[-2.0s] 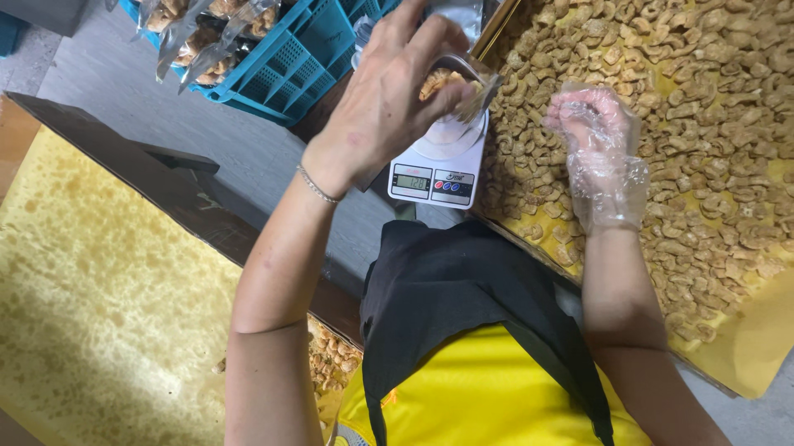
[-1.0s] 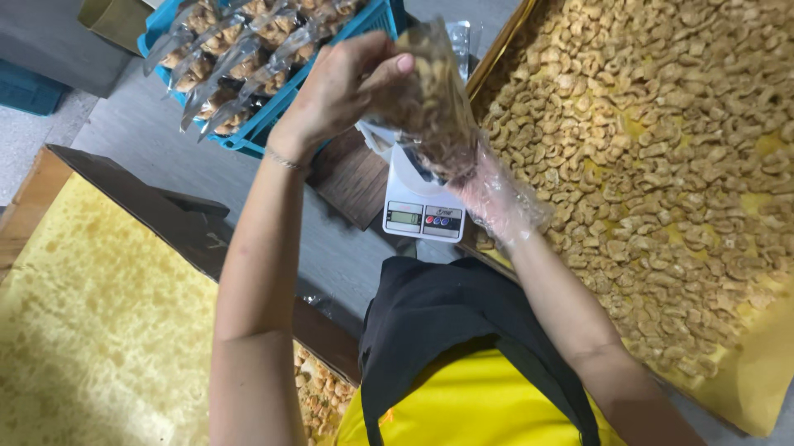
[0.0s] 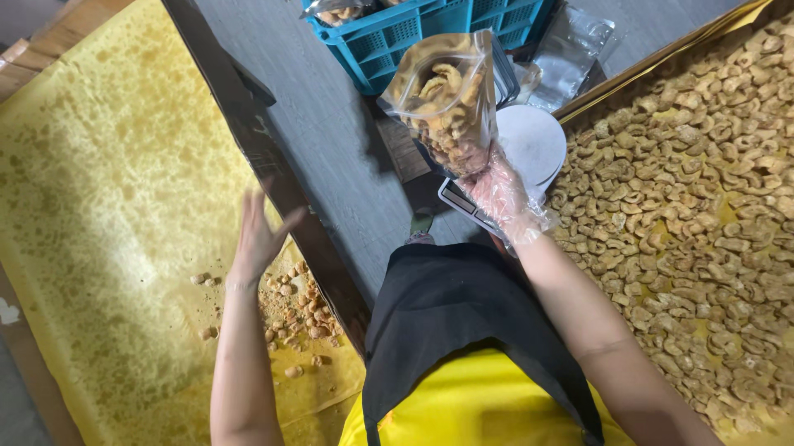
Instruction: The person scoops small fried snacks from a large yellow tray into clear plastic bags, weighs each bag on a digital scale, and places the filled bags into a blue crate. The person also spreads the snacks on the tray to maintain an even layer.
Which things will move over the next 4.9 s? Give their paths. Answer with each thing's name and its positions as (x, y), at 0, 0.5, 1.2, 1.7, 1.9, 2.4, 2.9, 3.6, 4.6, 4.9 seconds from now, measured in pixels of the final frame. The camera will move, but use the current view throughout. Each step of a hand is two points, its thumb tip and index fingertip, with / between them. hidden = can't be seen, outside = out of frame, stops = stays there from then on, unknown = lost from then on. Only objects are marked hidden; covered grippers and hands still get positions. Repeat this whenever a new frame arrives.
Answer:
clear plastic bag full of fried snacks: (447, 105) (460, 133) (458, 201) (448, 213) (455, 212) (414, 183) outside outside hidden hidden
clear plastic zip pouch: hidden hidden hidden hidden hidden hidden hidden hidden (482, 80) (410, 83)
left hand: (305, 224)/(269, 185) (458, 96)/(442, 91) (465, 139)/(469, 108) (473, 149)/(464, 135) (435, 158)/(421, 145) (393, 119)/(413, 103) outside outside (465, 89)/(464, 94) (389, 119)/(391, 122)
right hand: (495, 146)/(477, 135) (507, 158)/(505, 134) (505, 148)/(514, 126) (493, 144)/(485, 140) (499, 148)/(488, 146) (445, 113)/(439, 107) outside outside (550, 90)/(545, 85) (457, 81)/(449, 72)

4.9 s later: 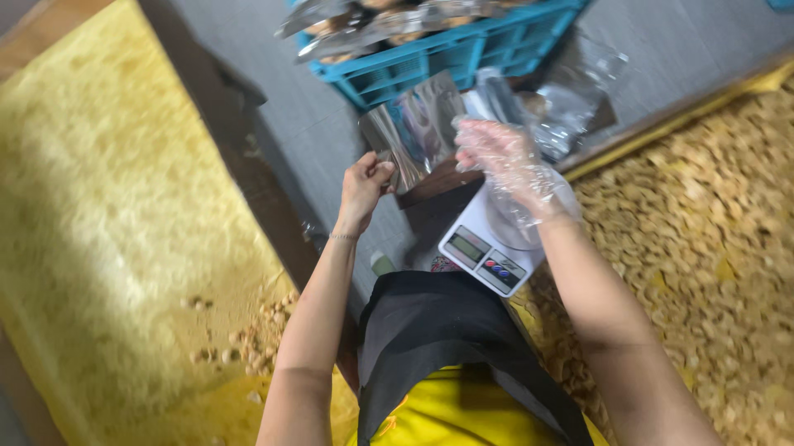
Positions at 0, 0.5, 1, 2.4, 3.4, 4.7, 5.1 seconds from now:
clear plastic zip pouch: (416, 128) (258, 300) (223, 362) (206, 415) (261, 407) outside outside
left hand: (392, 165)/(394, 166) (294, 298)/(291, 311) (252, 377)/(231, 375) (251, 445)/(221, 437) (259, 432)/(257, 427) outside outside
right hand: (467, 144)/(458, 130) (266, 311)/(281, 308) (253, 374)/(246, 365) (242, 423)/(221, 426) (271, 401)/(260, 406) (191, 332)/(180, 319) (215, 294)/(221, 290)

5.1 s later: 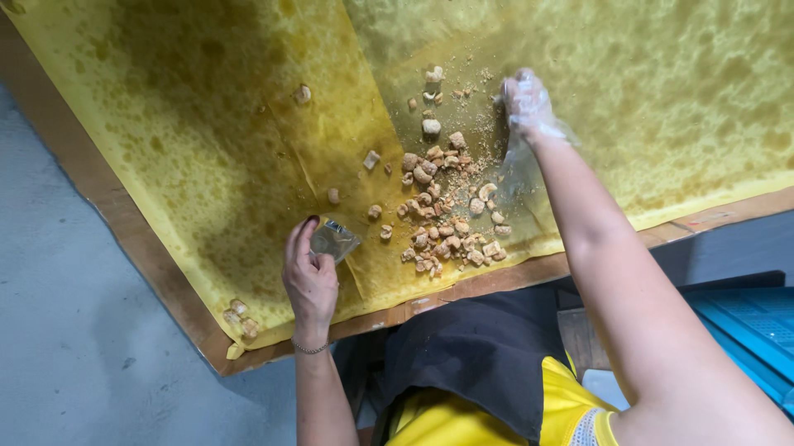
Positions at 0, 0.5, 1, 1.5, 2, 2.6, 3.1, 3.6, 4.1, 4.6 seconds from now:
clear plastic zip pouch: (333, 240) (342, 244) (347, 239) (401, 188) (393, 191) (291, 264) (277, 264) (313, 230) (358, 222) (306, 267)
left hand: (320, 255)/(314, 221) (328, 259)/(321, 225) (336, 251)/(325, 215) (417, 212)/(376, 166) (398, 220)/(366, 176) (289, 295)/(261, 269) (278, 299)/(250, 274) (316, 257)/(287, 223) (368, 236)/(341, 204) (308, 284)/(286, 253)
right hand: (506, 84)/(506, 85) (419, 160)/(414, 121) (413, 161)/(396, 156) (416, 192)/(420, 155) (443, 115)/(444, 110) (374, 155)/(365, 147) (342, 185)/(326, 182) (333, 138)/(321, 132) (337, 230)/(326, 213) (402, 233)/(383, 205)

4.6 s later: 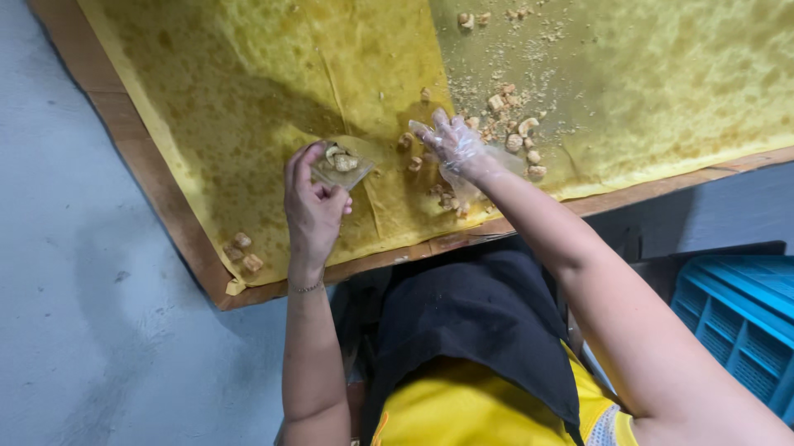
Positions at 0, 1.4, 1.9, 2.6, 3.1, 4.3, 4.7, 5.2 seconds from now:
clear plastic zip pouch: (342, 164) (440, 148) (399, 176) (454, 163) (481, 160) (480, 166) (460, 179) (392, 179)
left hand: (342, 183)/(321, 144) (434, 180)/(429, 122) (386, 204)/(380, 155) (439, 188)/(444, 135) (460, 184)/(471, 139) (476, 188)/(485, 136) (426, 207)/(440, 162) (380, 200)/(380, 154)
right hand: (432, 158)/(413, 127) (472, 186)/(483, 158) (438, 215)/(431, 189) (504, 181)/(509, 154) (525, 158)/(519, 134) (517, 166)/(548, 144) (551, 132)/(557, 124) (457, 151)/(460, 144)

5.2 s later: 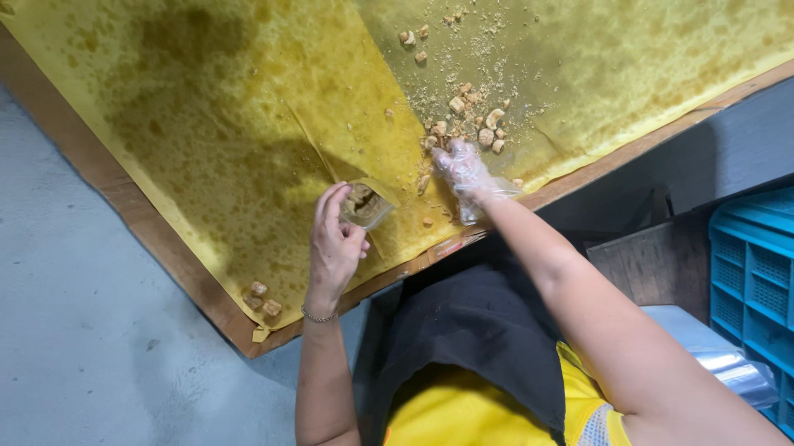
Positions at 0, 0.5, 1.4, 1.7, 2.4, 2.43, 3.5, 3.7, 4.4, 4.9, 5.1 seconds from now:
clear plastic zip pouch: (365, 206) (422, 185) (363, 214) (361, 218) (393, 175) (397, 172) (349, 208) (351, 224) (375, 215) (415, 171) (430, 197)
handful of fried snacks: hidden hidden hidden hidden hidden hidden hidden hidden (487, 141) (505, 161) (540, 220)
left hand: (357, 227)/(348, 185) (422, 206)/(413, 155) (357, 235)/(346, 195) (354, 241)/(343, 201) (390, 203)/(373, 152) (394, 198)/(378, 147) (339, 233)/(329, 191) (335, 257)/(326, 213) (353, 247)/(350, 200) (391, 193)/(405, 150) (406, 209)/(433, 171)
right hand: (438, 161)/(439, 153) (443, 177)/(455, 152) (474, 111)/(465, 103) (445, 104)/(452, 120) (432, 130)/(430, 121) (427, 136)/(424, 127) (427, 198)/(422, 181) (485, 165)/(487, 167) (483, 143)/(484, 143) (498, 166)/(506, 145) (563, 221)/(551, 201)

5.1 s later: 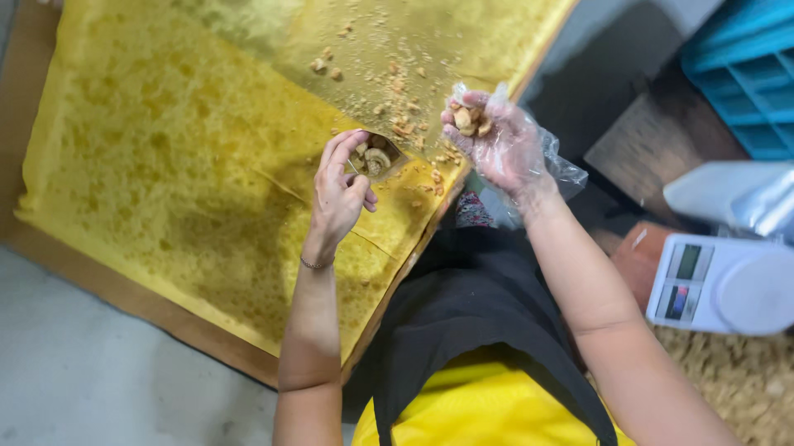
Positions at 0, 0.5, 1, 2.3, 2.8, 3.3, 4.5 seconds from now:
clear plastic zip pouch: (376, 159) (721, 262) outside outside outside outside outside
handful of fried snacks: (470, 119) (690, 323) hidden hidden hidden hidden hidden
left hand: (362, 180)/(366, 136) (662, 256)/(744, 238) outside (754, 442)/outside outside outside outside
right hand: (489, 107)/(469, 98) (702, 331)/(702, 323) (636, 376)/(634, 375) outside outside outside outside

